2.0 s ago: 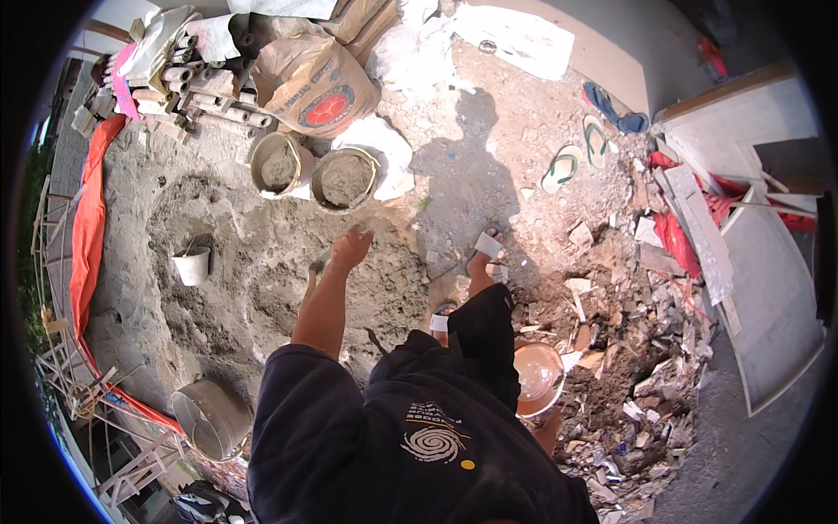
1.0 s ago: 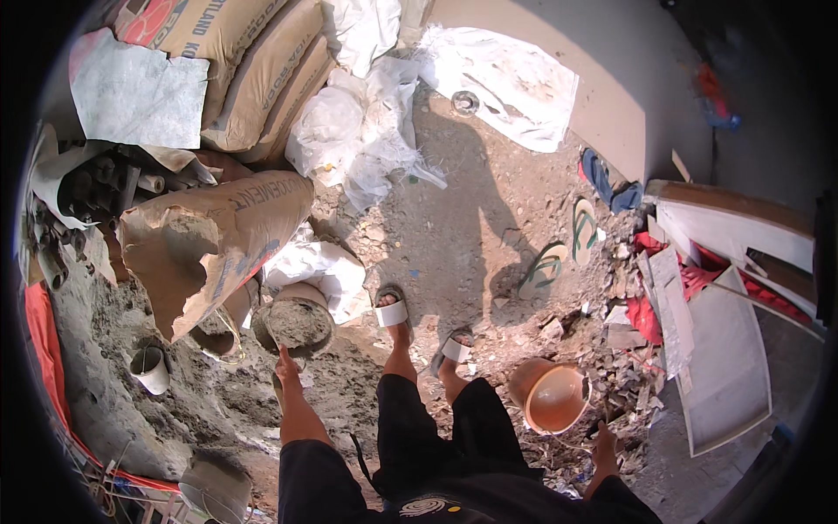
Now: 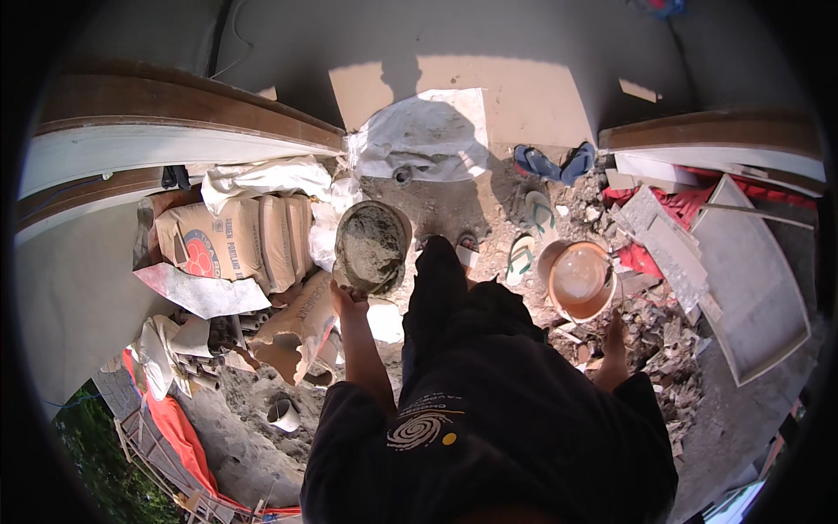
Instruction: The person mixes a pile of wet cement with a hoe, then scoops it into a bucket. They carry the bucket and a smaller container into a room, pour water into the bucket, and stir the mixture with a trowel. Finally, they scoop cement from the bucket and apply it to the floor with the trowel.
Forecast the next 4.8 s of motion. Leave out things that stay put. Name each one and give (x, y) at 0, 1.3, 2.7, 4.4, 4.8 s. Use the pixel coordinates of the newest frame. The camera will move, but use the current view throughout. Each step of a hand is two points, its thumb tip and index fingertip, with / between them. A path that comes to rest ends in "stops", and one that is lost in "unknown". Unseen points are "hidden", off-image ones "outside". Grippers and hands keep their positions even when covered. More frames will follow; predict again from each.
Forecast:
bucket full of wet cement: (372, 248) (365, 8) outside outside outside
orange plastic bucket: (579, 279) (576, 28) outside hidden hidden
left hand: (327, 280)/(341, 289) (318, 22)/(329, 21) outside outside unknown
right hand: (618, 309)/(608, 318) (606, 26)/(605, 40) outside unknown

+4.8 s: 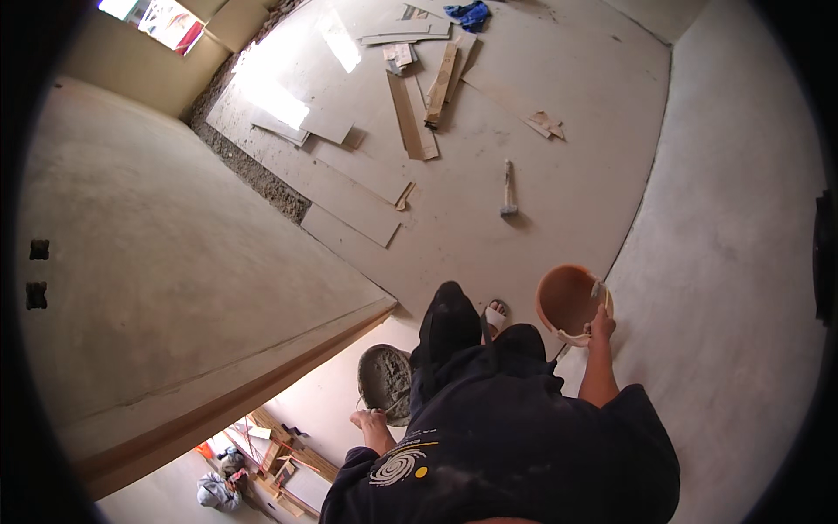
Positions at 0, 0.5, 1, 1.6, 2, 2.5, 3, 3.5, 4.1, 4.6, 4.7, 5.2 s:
bucket full of wet cement: (386, 383) (412, 322) (375, 208) (337, 127) (300, 92) (271, 60) (280, 30) (290, 3) outside outside stops
orange plastic bucket: (574, 304) (572, 192) (522, 97) (462, 29) (418, 12) (379, 2) outside outside outside outside outside outside
left hand: (357, 416)/(362, 410) (389, 368)/(393, 359) (353, 241)/(356, 246) (306, 145)/(312, 145) (273, 107)/(276, 102) (252, 64)/(252, 68) (264, 34)/(266, 33) (275, 3)/(278, 4) outside outside outside outside
right hand: (603, 303)/(595, 311) (609, 182)/(604, 196) (544, 82)/(545, 93) (481, 16)/(484, 26) outside/(439, 4) outside outside outside outside outside outside outside

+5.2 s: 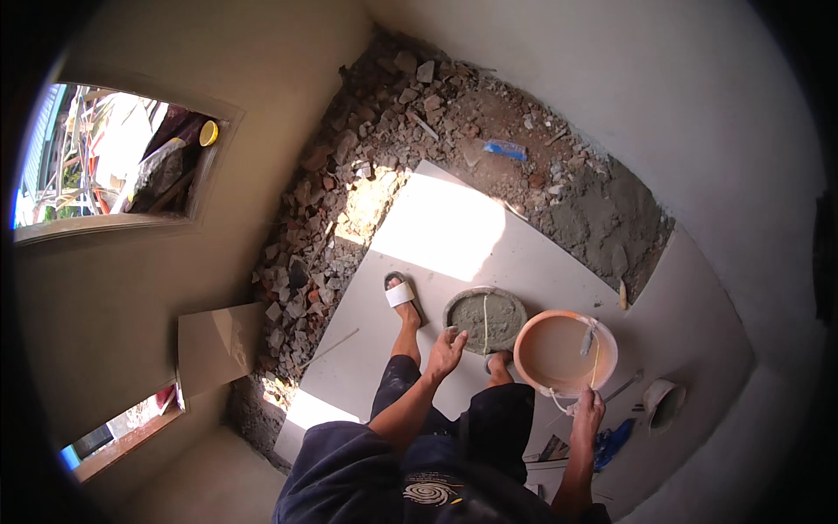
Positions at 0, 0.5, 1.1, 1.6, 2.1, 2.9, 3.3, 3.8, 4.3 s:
orange plastic bucket: (564, 354) (410, 228) (395, 111) (329, 140) (306, 139) (277, 204) (291, 252) (295, 350) (288, 437)
left hand: (466, 334)/(454, 329) (359, 236)/(367, 241) (357, 128)/(364, 144) (291, 189)/(306, 199) (275, 183)/(291, 188) (314, 256)/(325, 267) (326, 343)/(343, 341) (387, 429)/(403, 428) (406, 455)/(420, 446)
right hand: (590, 385)/(577, 394) (435, 222)/(443, 246) (387, 95)/(395, 109) (296, 138)/(307, 141) (276, 135)/(290, 140) (274, 191)/(288, 193) (277, 226)/(290, 228) (288, 337)/(298, 336) (272, 442)/(279, 430)

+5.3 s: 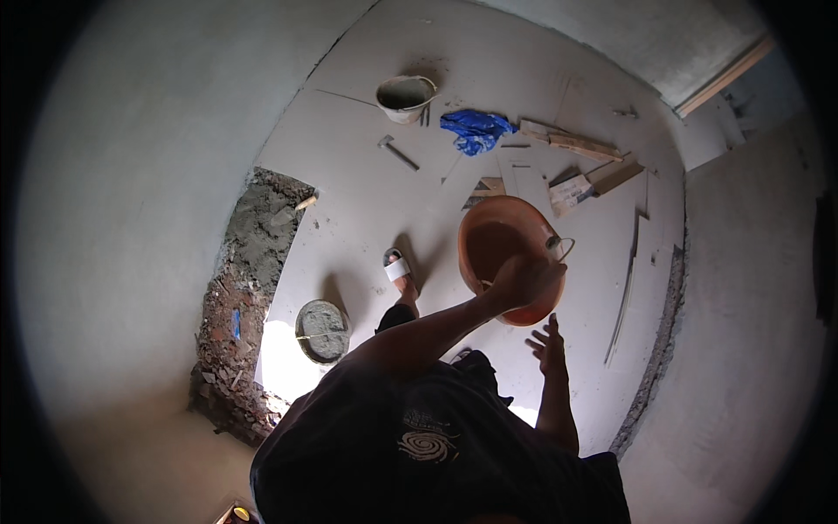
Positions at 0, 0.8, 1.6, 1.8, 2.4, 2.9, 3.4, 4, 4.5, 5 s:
orange plastic bucket: (511, 258) (410, 108) (412, 104) (413, 105) (414, 104) (413, 100) (412, 99) (415, 109) (381, 129) (309, 301)
left hand: (558, 270)/(548, 275) (412, 83)/(411, 89) (411, 78)/(412, 83) (410, 81)/(412, 84) (413, 83)/(415, 84) (415, 72)/(414, 77) (413, 72)/(411, 77) (416, 81)/(415, 87) (389, 92)/(389, 104) (299, 260)/(321, 268)
right hand: (554, 316)/(542, 327) (436, 143)/(433, 148) (424, 121)/(424, 130) (424, 122)/(422, 130) (428, 118)/(425, 124) (426, 115)/(426, 125) (424, 112)/(424, 121) (433, 130)/(431, 139) (420, 131)/(426, 137) (430, 134)/(447, 137)

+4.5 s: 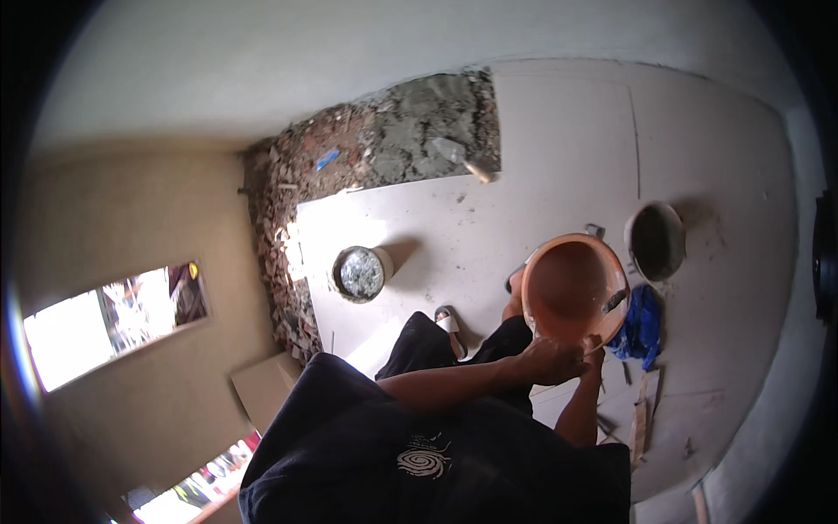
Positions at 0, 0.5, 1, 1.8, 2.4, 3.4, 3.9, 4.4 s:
orange plastic bucket: (575, 292) (329, 360) (314, 383) (348, 386) stops
left hand: (584, 369)/(573, 361) (322, 384)/(336, 387) (293, 396)/(306, 397) (341, 395)/(350, 397) (318, 422)/(329, 419) (216, 509)/(210, 509) outside (317, 381)/(323, 376)
right hand: (587, 333)/(589, 329) (565, 377)/(576, 377) (410, 253)/(431, 236) (360, 342)/(373, 347) (330, 301)/(341, 295) (404, 308)/(416, 305) (463, 382)/(476, 377) (517, 379)/(523, 379)

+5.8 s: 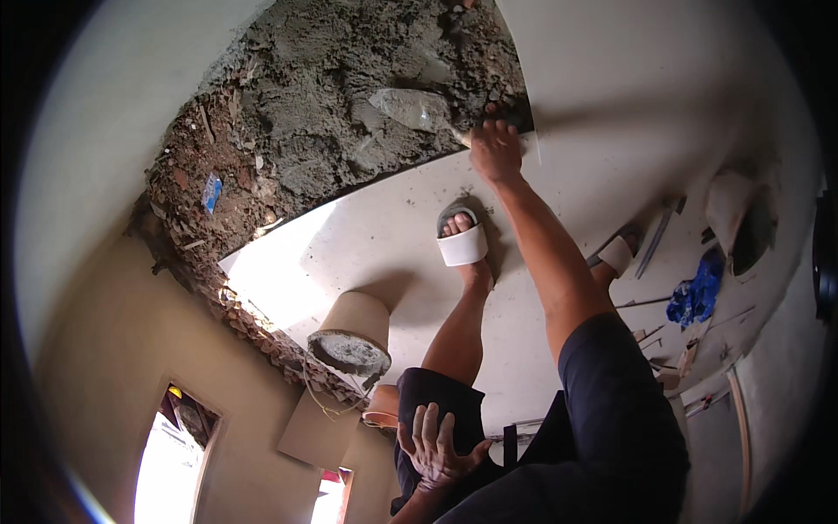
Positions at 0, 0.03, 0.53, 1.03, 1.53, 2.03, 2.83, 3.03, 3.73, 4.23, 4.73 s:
cement-stained white mixing bucket: (740, 220) (740, 220) (740, 220) (740, 220) (729, 235) stops
trowel with wooden handle: (427, 115) (426, 114) (687, 257) (755, 249) (752, 268) (737, 265) (746, 258) (750, 261) (738, 264) (735, 266) (746, 253)
left hand: (486, 435)/(447, 412) (489, 436)/(449, 413) (519, 400)/(491, 383) (736, 188)/(725, 181) (709, 249)/(702, 248) (720, 239)/(716, 220) stops
right hand: (473, 152)/(479, 137) (470, 151)/(476, 137) (663, 336)/(671, 309) (738, 268)/(739, 261) (732, 288)/(734, 285) (716, 278)/(719, 277) (725, 283)/(731, 270) (727, 286)/(734, 270) (720, 285)/(720, 283) (719, 290)/(719, 281) (725, 280)/(733, 268)

